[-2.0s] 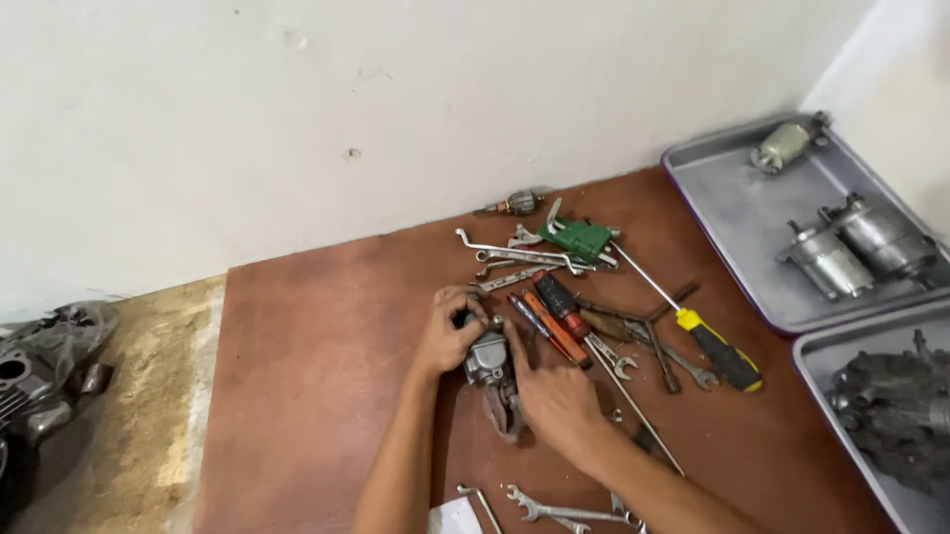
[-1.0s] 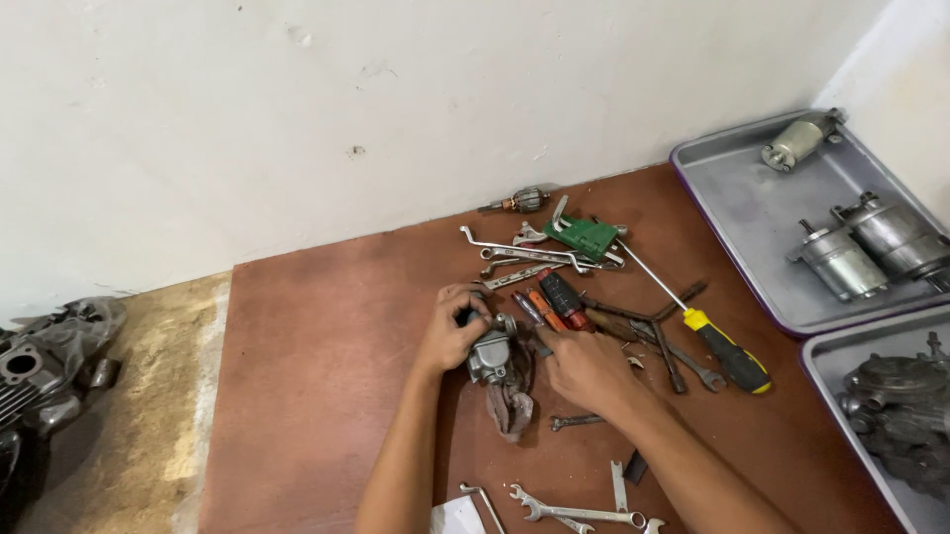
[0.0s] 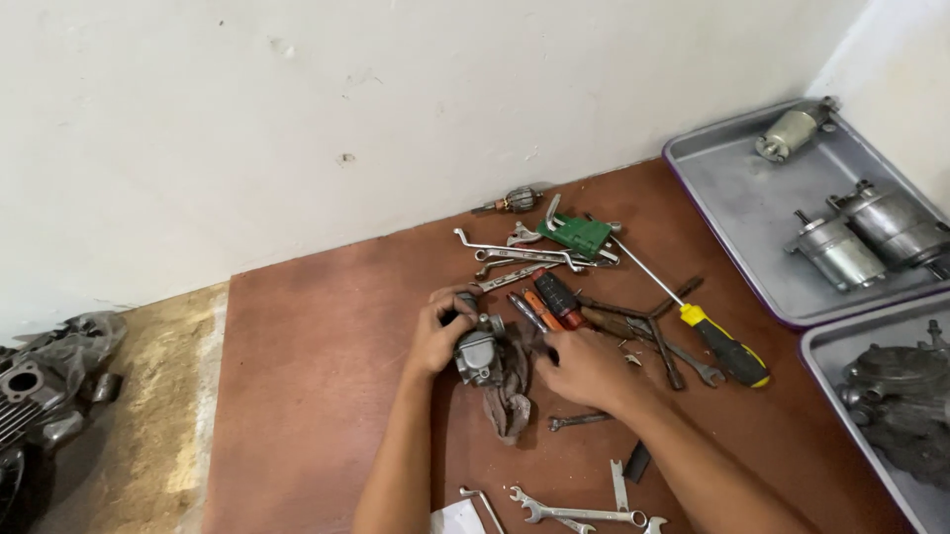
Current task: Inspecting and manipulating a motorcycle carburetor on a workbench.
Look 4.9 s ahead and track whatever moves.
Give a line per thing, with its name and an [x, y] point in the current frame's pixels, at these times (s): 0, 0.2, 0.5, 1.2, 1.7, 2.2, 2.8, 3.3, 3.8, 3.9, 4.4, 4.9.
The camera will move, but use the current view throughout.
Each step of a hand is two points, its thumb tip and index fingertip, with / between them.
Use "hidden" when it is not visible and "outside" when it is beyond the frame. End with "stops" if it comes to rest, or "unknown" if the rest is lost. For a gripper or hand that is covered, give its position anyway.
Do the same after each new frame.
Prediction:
right hand: [541, 360]/[550, 361] [533, 368]/[554, 363] [523, 346]/[524, 323] [524, 339]/[518, 327] [507, 339]/[494, 331] [494, 340]/[504, 335] [494, 333]/[493, 325] [513, 327]/[498, 326] [509, 340]/[497, 329] [508, 352]/[497, 342] [515, 333]/[505, 328] [511, 351]/[514, 343]

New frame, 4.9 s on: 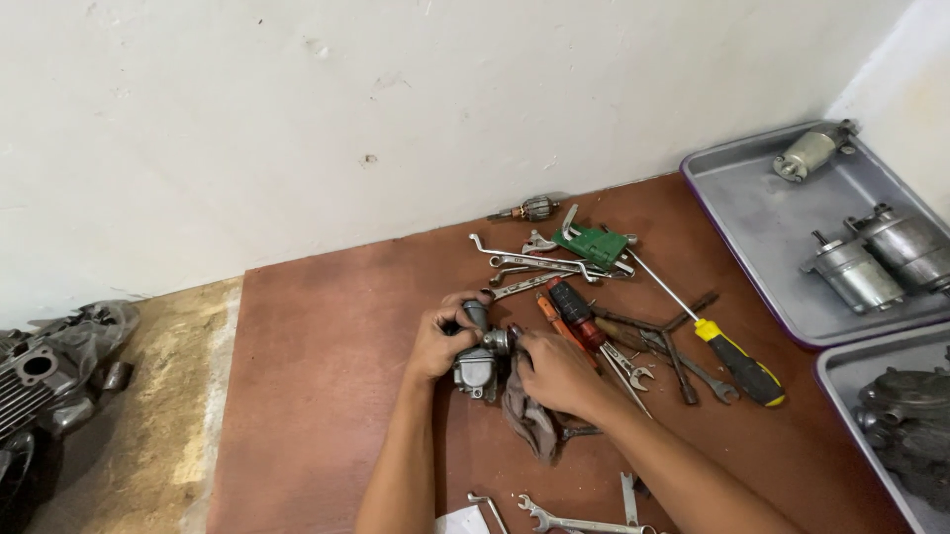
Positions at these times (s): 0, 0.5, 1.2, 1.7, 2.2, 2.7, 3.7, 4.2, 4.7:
dirty grey-brown rag: [528, 412] [526, 401] [527, 406] [528, 407] [529, 408] [527, 409] [542, 398] stops
right hand: [521, 358]/[523, 351] [515, 344]/[508, 334] [526, 345]/[519, 339] [522, 358]/[511, 352] stops

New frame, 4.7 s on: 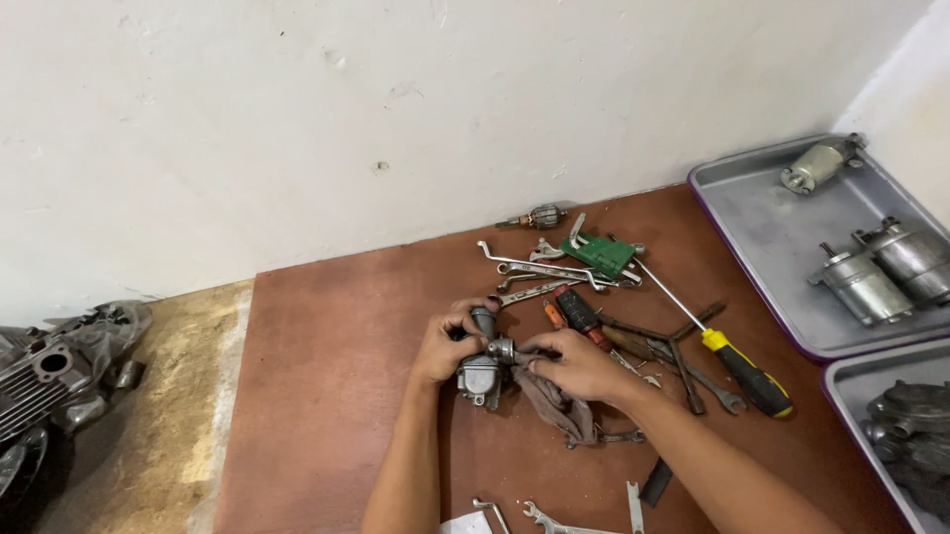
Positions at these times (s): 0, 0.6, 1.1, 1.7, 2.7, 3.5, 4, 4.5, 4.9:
right hand: [536, 367]/[519, 357] [523, 383]/[516, 362] [535, 365]/[523, 368] [523, 383]/[506, 371] [531, 366]/[511, 366] [530, 367]/[519, 372] [532, 365]/[519, 358] [534, 367]/[516, 362] [523, 367]/[508, 356]

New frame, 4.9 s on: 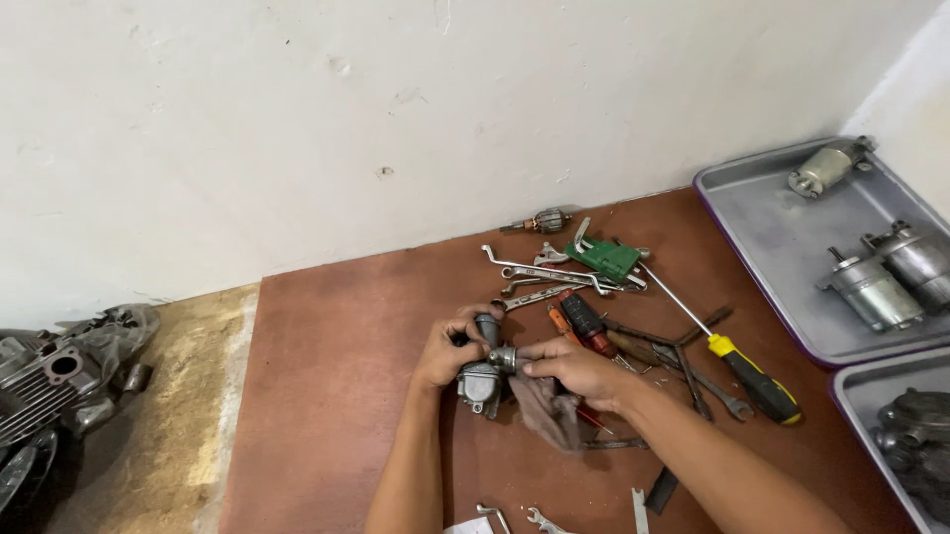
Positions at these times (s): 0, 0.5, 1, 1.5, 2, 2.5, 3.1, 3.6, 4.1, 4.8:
grey metal carburetor: [481, 369] [479, 369] [474, 367] [476, 376] [478, 366] [486, 342] [488, 340] [502, 338] [544, 335] [550, 342]
dirty grey-brown rag: [546, 409] [572, 421] stops
left hand: [491, 353]/[488, 350] [484, 350]/[481, 348] [467, 344]/[469, 345] [458, 336]/[476, 339] [442, 314]/[476, 316] [432, 312]/[466, 305] [419, 305]/[474, 303] [409, 297]/[486, 300] [405, 298]/[494, 292] [409, 300]/[495, 293]
right hand: [527, 373]/[512, 361] [522, 385]/[527, 339] [498, 372]/[499, 339] [485, 389]/[483, 355] [495, 375]/[490, 346] [512, 349]/[508, 315] [508, 361]/[511, 311] [516, 345]/[521, 307] [579, 309]/[556, 309] [575, 313]/[547, 307]

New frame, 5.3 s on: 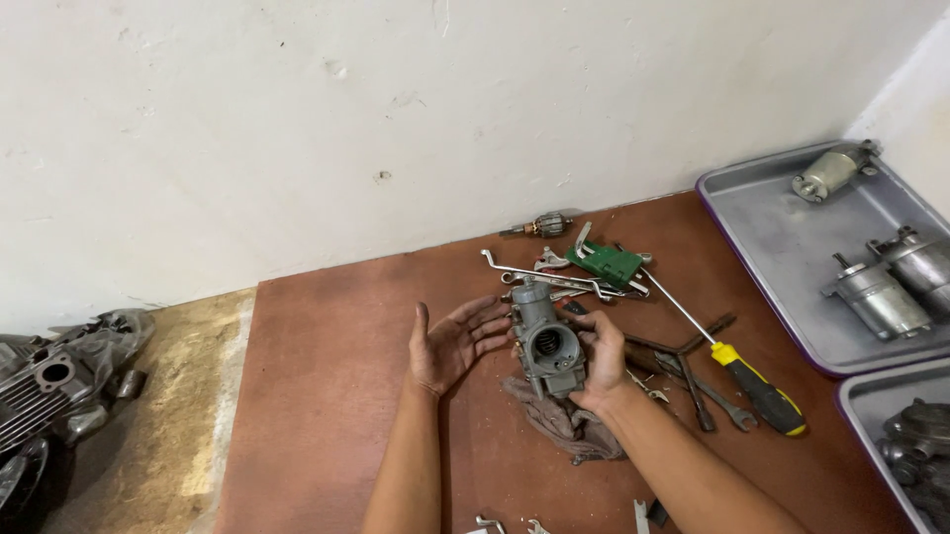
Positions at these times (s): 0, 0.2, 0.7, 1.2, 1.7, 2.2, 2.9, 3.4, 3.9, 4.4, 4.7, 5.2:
grey metal carburetor: [548, 343] [549, 343] [572, 344] [578, 350] [582, 356] [584, 356] [581, 356] [580, 358] [575, 360] [517, 352] [512, 349] [505, 354]
left hand: [410, 304]/[495, 298] [410, 305]/[495, 298] [411, 305]/[497, 299] [410, 305]/[493, 299] [412, 306]/[496, 299] [415, 306]/[497, 299] [415, 307]/[497, 300] [416, 307]/[497, 301] [414, 307]/[495, 300] [414, 304]/[495, 298] [418, 309]/[497, 298] [464, 340]/[502, 300]
right hand: [573, 316]/[546, 309] [573, 314]/[547, 312] [573, 308]/[554, 316] [626, 337]/[606, 343] [653, 373]/[628, 380] [673, 390]/[641, 400] [681, 401]/[641, 413] [605, 327]/[558, 345] [589, 314]/[536, 336] [514, 346]/[521, 312] [495, 364]/[511, 312] [504, 381]/[506, 311]

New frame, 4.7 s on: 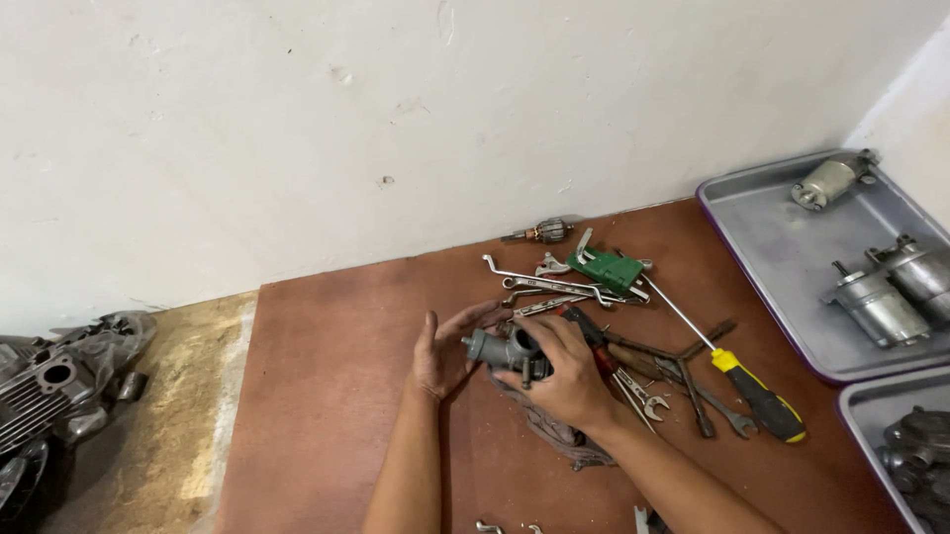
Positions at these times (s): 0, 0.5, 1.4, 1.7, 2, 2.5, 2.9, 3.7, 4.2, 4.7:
grey metal carburetor: [512, 353] [505, 358] [507, 367] [500, 392] [493, 399] [487, 409] [499, 392] [500, 385] [497, 386] [497, 392]
left hand: [419, 313]/[497, 302] [465, 344]/[502, 305] [447, 327]/[502, 310] [448, 325]/[504, 313] [451, 323]/[503, 312] [449, 322]/[502, 312] [446, 318]/[504, 311] [433, 316]/[503, 310] [433, 316]/[503, 310] [442, 316]/[504, 311]
right hand: [495, 369]/[512, 316] [505, 385]/[506, 315] [508, 410]/[508, 347] [513, 419]/[500, 377] [508, 422]/[492, 395] [503, 431]/[481, 410] [515, 409]/[497, 376] [514, 414]/[496, 362] [521, 421]/[491, 357] [535, 420]/[486, 361]

